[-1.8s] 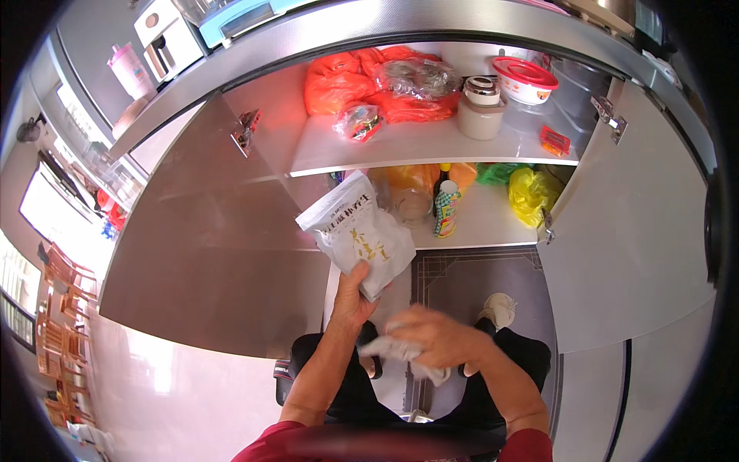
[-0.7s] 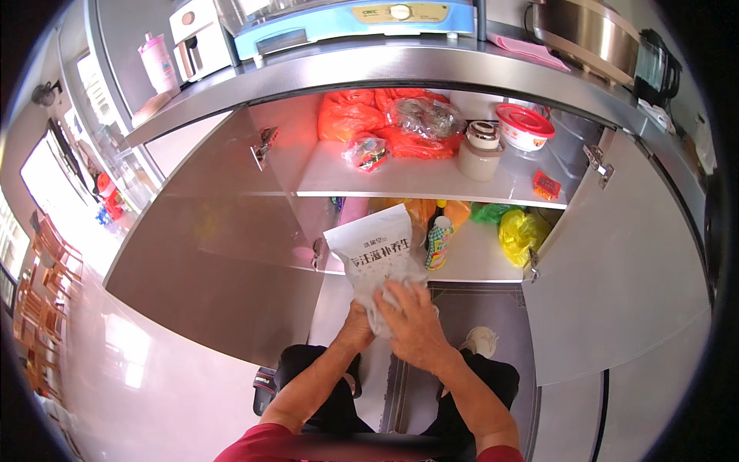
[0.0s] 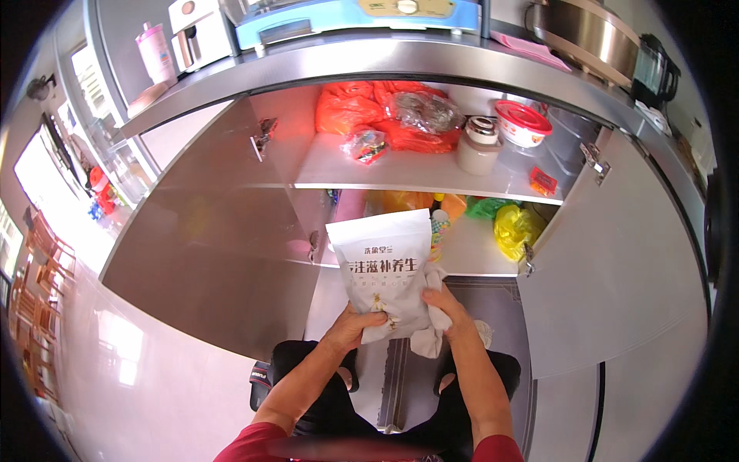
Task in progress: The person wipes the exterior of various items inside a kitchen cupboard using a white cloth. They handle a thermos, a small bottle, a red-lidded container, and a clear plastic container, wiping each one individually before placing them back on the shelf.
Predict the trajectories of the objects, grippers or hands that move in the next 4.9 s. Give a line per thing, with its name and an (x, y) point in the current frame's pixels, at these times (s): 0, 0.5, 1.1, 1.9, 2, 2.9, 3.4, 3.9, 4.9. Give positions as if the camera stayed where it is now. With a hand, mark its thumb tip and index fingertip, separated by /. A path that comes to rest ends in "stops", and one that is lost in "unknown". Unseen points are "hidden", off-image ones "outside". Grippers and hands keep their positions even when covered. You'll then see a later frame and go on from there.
white printed food pouch: (385, 273) (376, 268) (338, 199) (322, 131) (323, 130) (311, 128) stops
white cloth: (432, 314) (418, 332) (437, 297) (420, 285) (417, 281) (404, 281) (410, 279) (412, 286) (464, 270)
small clear bag of colorful packets: (366, 146) (366, 146) (366, 146) (366, 146) (366, 146) (366, 146) (364, 141) (336, 146) (340, 149)
left hand: (385, 318)/(388, 287) (383, 312)/(388, 283) (360, 235)/(341, 216) (329, 163)/(310, 152) (326, 160)/(310, 149) (321, 153)/(295, 145) (380, 157)/(369, 138) (349, 164)/(340, 145) (477, 155)/(455, 132)
right hand: (424, 294)/(408, 268) (406, 311)/(402, 289) (439, 282)/(441, 264) (413, 289)/(414, 276) (407, 287)/(408, 277) (397, 286)/(400, 285) (400, 289)/(403, 285) (400, 292)/(403, 286) (454, 274)/(455, 265)

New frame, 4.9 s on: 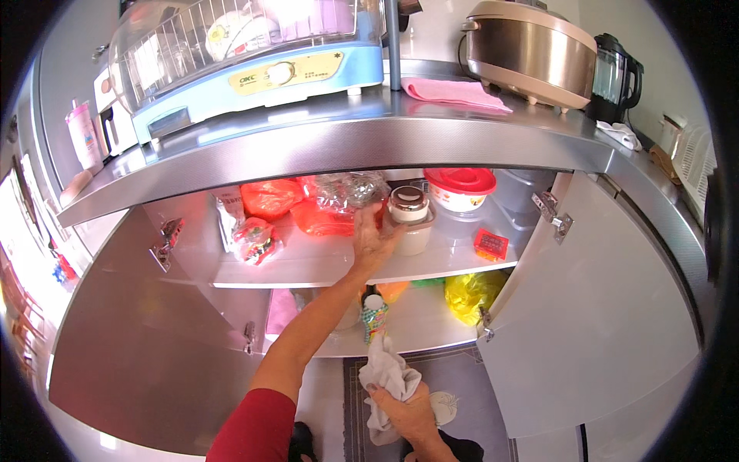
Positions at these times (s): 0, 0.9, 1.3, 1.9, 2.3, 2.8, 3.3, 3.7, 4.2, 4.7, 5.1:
white cloth: (387, 381) (431, 378) (384, 386) (322, 408) (353, 394) (322, 402) (377, 400) (377, 414) (377, 403) (402, 421) (382, 410)
beige thermos with steel lid: (409, 219) (385, 232) (335, 387) (313, 388) (340, 413) (321, 407) (341, 421) (331, 404) (333, 381) (352, 421) (336, 404)
left hand: (404, 230)/(376, 206) (403, 247)/(372, 214) (359, 418)/(324, 352) (333, 410)/(303, 369) (359, 427)/(329, 386) (342, 417)/(320, 382) (350, 448)/(332, 390) (332, 416)/(310, 368) (353, 421)/(298, 360) (332, 454)/(323, 381) (313, 437)/(322, 379)
right hand: (373, 388)/(377, 375) (423, 375)/(425, 366) (392, 386)/(397, 350) (317, 441)/(303, 419) (351, 403)/(355, 370) (319, 425)/(306, 414) (364, 387)/(355, 381) (380, 393)/(362, 387) (386, 389)/(377, 375) (389, 391)/(369, 386) (378, 397)/(370, 380)

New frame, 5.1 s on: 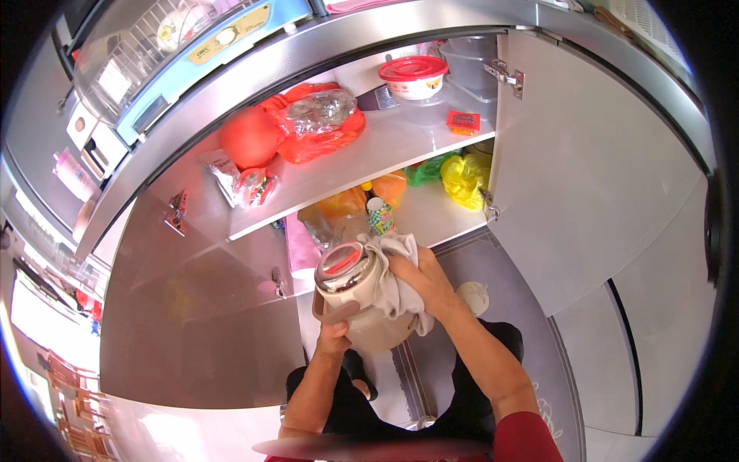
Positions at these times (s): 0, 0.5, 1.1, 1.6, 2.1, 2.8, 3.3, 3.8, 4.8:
white cloth: (397, 278) (367, 289) (396, 275) (384, 281) (378, 269) (390, 288) (390, 279) (395, 298) (359, 267)
beige thermos with steel lid: (360, 295) (341, 264) (355, 267) (359, 302) (359, 300) (346, 295) (345, 277) (347, 312) (310, 278)
left hand: (343, 326)/(342, 275) (349, 302)/(318, 261) (337, 290)/(325, 256) (359, 352)/(339, 270) (368, 329)/(342, 268) (337, 332)/(315, 275) (331, 299)/(316, 267) (328, 344)/(325, 276) (281, 292)/(298, 266)
right hand: (388, 263)/(379, 253) (365, 294)/(369, 250) (388, 262)/(385, 242) (379, 263)/(365, 243) (380, 266)/(376, 252) (381, 262)/(369, 253) (380, 259)/(372, 248) (368, 279)/(357, 259) (355, 288)/(360, 254)

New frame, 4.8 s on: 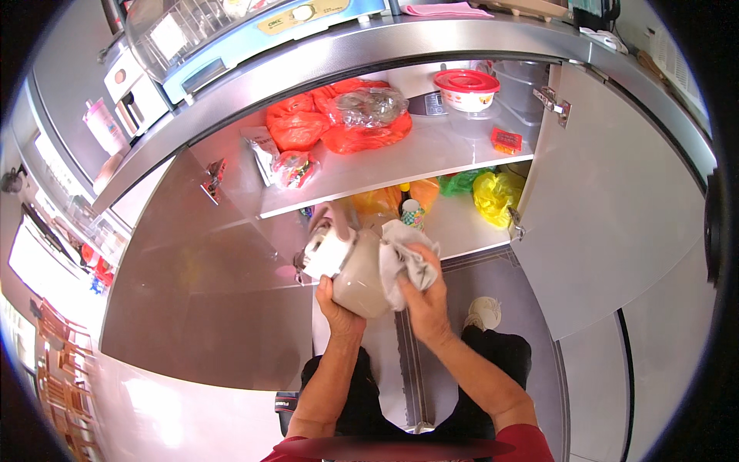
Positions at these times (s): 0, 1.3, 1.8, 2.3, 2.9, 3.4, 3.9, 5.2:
white cloth: (403, 261) (362, 332) (455, 256) (426, 302) (424, 297) (441, 274) (440, 271) (425, 262)
beige thermos with steel lid: (350, 266) (332, 257) (407, 290) (419, 331) (414, 315) (408, 292) (403, 289) (385, 297)
left hand: (319, 275)/(338, 252) (306, 271)/(320, 251) (408, 315)/(384, 260) (416, 357)/(418, 300) (419, 333)/(407, 289) (421, 319)/(395, 273) (414, 314)/(386, 271) (350, 306)/(368, 273)
right hand: (396, 281)/(405, 249) (372, 341)/(371, 316) (445, 260)/(446, 239) (434, 310)/(424, 282) (426, 300)/(427, 276) (434, 287)/(439, 256) (433, 281)/(433, 251) (409, 256)/(408, 242)

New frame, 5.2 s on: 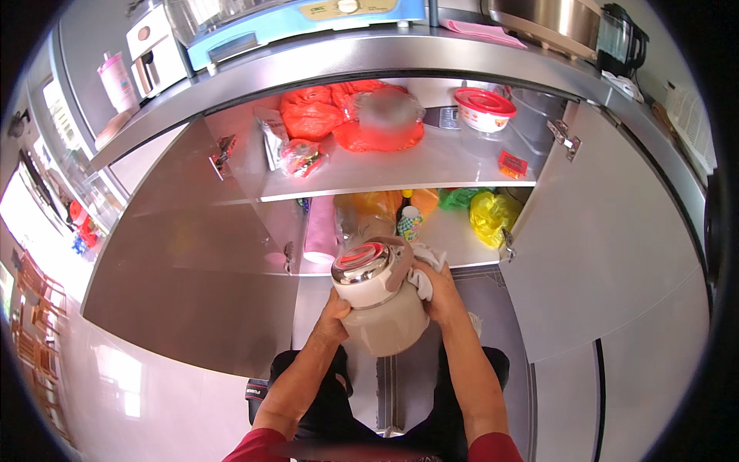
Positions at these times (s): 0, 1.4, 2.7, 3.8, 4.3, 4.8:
white cloth: (424, 267) (406, 263) (457, 276) (435, 284) (408, 311) (445, 283)
beige thermos with steel lid: (380, 296) (352, 260) (366, 269) (380, 292) (370, 285) (394, 288)
left hand: (346, 300)/(365, 270) (322, 271)/(333, 253) (350, 287)/(347, 256) (360, 305)/(368, 265) (348, 290)/(360, 262) (399, 309)/(381, 261)
right hand: (410, 259)/(409, 246) (406, 259)/(395, 245) (458, 287)/(453, 263) (416, 280)/(415, 262) (400, 312)/(398, 290) (429, 289)/(433, 262)

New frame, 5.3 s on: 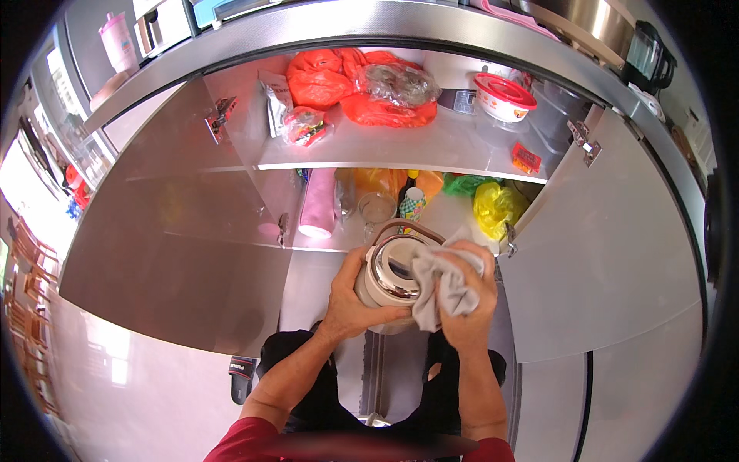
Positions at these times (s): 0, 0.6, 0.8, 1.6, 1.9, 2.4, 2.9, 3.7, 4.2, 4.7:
white cloth: (443, 283) (411, 296) (413, 291) (459, 274) (409, 294) (438, 273) (445, 286) (441, 286) (400, 289) (431, 272)
beige thermos with steel lid: (396, 276) (396, 268) (397, 275) (416, 288) (392, 275) (394, 272) (377, 256) (387, 291) (370, 279) (393, 290)
left hand: (407, 310)/(383, 249) (405, 301)/(378, 248) (410, 304)/(387, 254) (418, 315)/(399, 262) (403, 302)/(381, 252) (406, 299)/(375, 245) (388, 284)/(353, 236) (368, 287)/(357, 245) (370, 285)/(358, 248) (386, 296)/(377, 251)
right hand: (432, 286)/(435, 258) (397, 317)/(392, 289) (411, 298)/(411, 266) (446, 266)/(449, 249) (402, 305)/(401, 272) (424, 282)/(432, 251) (431, 276)/(441, 257) (422, 268)/(420, 252) (385, 284)/(404, 252) (417, 262)/(422, 243)

